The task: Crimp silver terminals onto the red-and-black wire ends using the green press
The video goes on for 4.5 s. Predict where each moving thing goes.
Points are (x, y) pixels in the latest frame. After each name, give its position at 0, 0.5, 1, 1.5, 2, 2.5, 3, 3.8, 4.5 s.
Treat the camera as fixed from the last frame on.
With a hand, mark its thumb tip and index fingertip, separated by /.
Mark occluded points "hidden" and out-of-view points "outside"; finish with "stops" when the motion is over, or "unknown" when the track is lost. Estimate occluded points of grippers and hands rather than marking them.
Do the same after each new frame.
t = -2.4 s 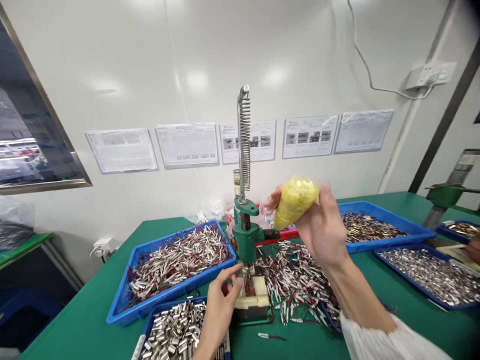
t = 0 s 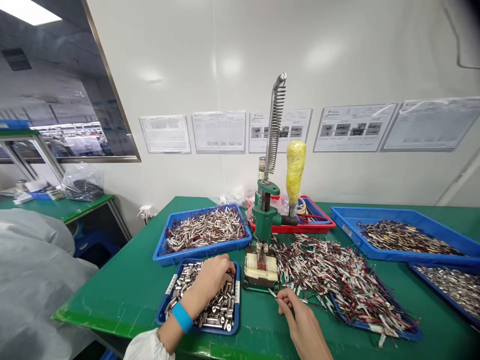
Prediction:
red-and-black wire with white end: (276, 296) (275, 266) (263, 255) (260, 263) (269, 314) (268, 317) (267, 319) (269, 319) (296, 306)
small silver terminal: hidden (235, 263) (246, 250) (246, 253) (228, 250) (233, 279) (237, 312) (256, 317) (275, 322)
left hand: (226, 275)/(235, 279) (235, 263)/(237, 266) (249, 248)/(246, 249) (248, 252)/(245, 255) (228, 249)/(227, 250) (238, 315)/(244, 297) (218, 318)/(230, 301) (231, 306)/(234, 309) (269, 316)/(273, 322)
right hand: (279, 298)/(279, 306) (272, 265)/(274, 275) (263, 255)/(264, 267) (263, 268)/(262, 279) (271, 315)/(269, 324) unknown

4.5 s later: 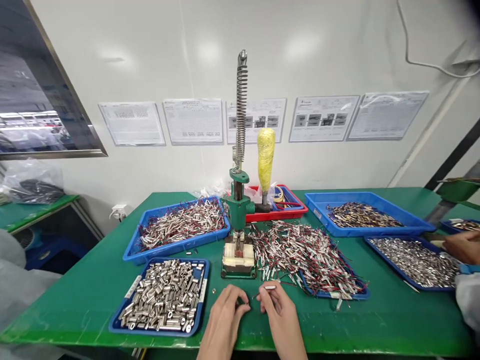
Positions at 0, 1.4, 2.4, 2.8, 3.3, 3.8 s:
red-and-black wire with white end: (268, 288) (259, 282) (256, 284) (252, 284) (247, 284) (255, 288)
small silver terminal: (248, 305) (246, 289) (248, 290) (244, 289) (241, 289) hidden
left hand: (243, 301)/(248, 305) (245, 292)/(248, 291) (245, 294)/(248, 294) (242, 292)/(244, 289) (240, 293)/(244, 285) (241, 297)/(245, 284)
right hand: (262, 285)/(261, 293) (253, 282)/(256, 287) (249, 282)/(253, 288) (245, 286)/(249, 291) (241, 292)/(245, 291) (247, 288)/(250, 291)

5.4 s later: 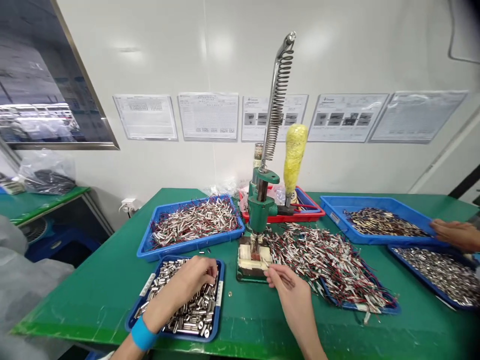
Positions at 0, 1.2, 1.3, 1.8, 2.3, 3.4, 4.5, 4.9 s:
red-and-black wire with white end: (269, 267) (255, 246) (256, 244) (255, 244) (255, 246) (256, 251) (256, 250) (256, 280)
small silver terminal: hidden (253, 236) (254, 235) (255, 236) (255, 237) (255, 241) (258, 239) (251, 255)
left hand: (209, 278)/(213, 280) (253, 232)/(253, 233) (253, 233)/(253, 233) (257, 235)/(256, 239) (259, 238)/(256, 238) (251, 246)/(247, 229) (263, 239)/(257, 244) (253, 254)/(258, 263)
right hand: (269, 269)/(267, 270) (256, 249)/(257, 258) (256, 249)/(257, 258) (257, 249)/(257, 259) (256, 250)/(257, 258) (286, 249)/(280, 254) (298, 279)/(292, 274) (301, 293)/(297, 291)

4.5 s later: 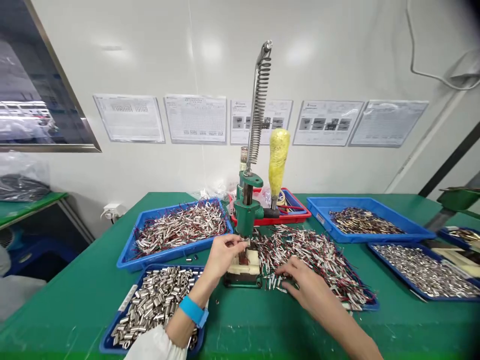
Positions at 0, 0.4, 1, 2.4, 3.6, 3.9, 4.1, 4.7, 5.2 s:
red-and-black wire with white end: (244, 254) (241, 286) hidden hidden hidden hidden hidden hidden hidden
red-and-black wire with white end: hidden hidden (276, 296) (261, 300) (244, 250) stops
small silver terminal: (246, 243) (237, 261) hidden hidden hidden hidden hidden hidden hidden
left hand: (250, 243)/(245, 249) (238, 260)/(244, 268) (180, 267)/(186, 262) (201, 282)/(207, 278) (241, 239)/(240, 237) (245, 241)/(243, 244) (245, 240)/(238, 250) (247, 240)/(242, 250) (250, 239)/(243, 250)
right hand: (285, 281)/(280, 277) (289, 295)/(285, 293) (278, 297)/(278, 302) (263, 301)/(267, 304) (244, 251)/(245, 261) stops

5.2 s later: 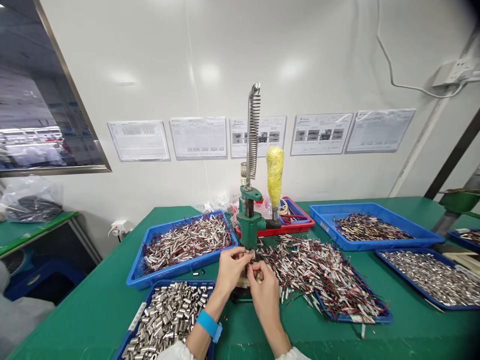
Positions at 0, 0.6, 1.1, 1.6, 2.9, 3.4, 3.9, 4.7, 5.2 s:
red-and-black wire with white end: hidden hidden hidden hidden (295, 285) (274, 278) (251, 264) stops
small silver terminal: hidden hidden hidden hidden hidden hidden (207, 293) (248, 252) (252, 254)
left hand: (255, 250)/(249, 262) (241, 261)/(233, 242) (255, 254)/(251, 262) (258, 254)/(250, 266) (199, 289)/(206, 289) unknown
right hand: (250, 265)/(251, 274) (301, 172)/(274, 187) (289, 271)/(283, 268) (288, 288)/(285, 285) (294, 289)/(296, 288) (274, 281)/(274, 281) (252, 264)/(252, 273) stops

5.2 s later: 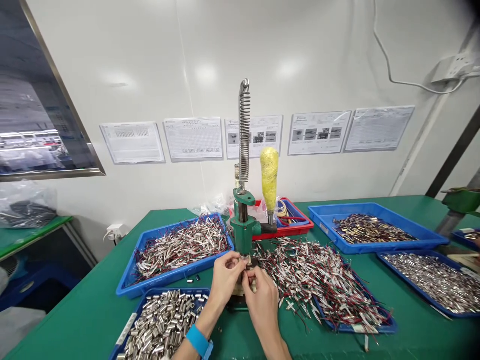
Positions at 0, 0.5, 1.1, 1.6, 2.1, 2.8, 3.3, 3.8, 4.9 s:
yellow-wrapped press lever: (269, 177) (269, 177) (294, 203) (269, 177) stops
red-and-black wire with white end: (248, 268) (247, 267) (242, 275) (244, 272) (230, 288) hidden hidden hidden hidden
red-and-black wire with white end: hidden hidden hidden hidden (285, 291) (284, 294) (284, 294) (259, 281) (245, 274)
small silver terminal: (247, 260) (247, 258) (241, 264) (246, 260) (222, 269) hidden hidden hidden hidden
left hand: (248, 258)/(242, 264) (249, 256)/(239, 268) (235, 265)/(236, 255) (251, 260)/(248, 270) (218, 262)/(227, 265) (194, 307)/(202, 302) (201, 292)/(203, 297) (204, 301)/(206, 301) (248, 348)/(254, 340)
right hand: (246, 273)/(248, 282) (247, 274)/(250, 285) (300, 187)/(270, 200) (280, 298)/(277, 298) (287, 300)/(288, 297) (287, 300)/(285, 299) (289, 298)/(290, 305) (259, 285)/(259, 288) (246, 271)/(248, 282)

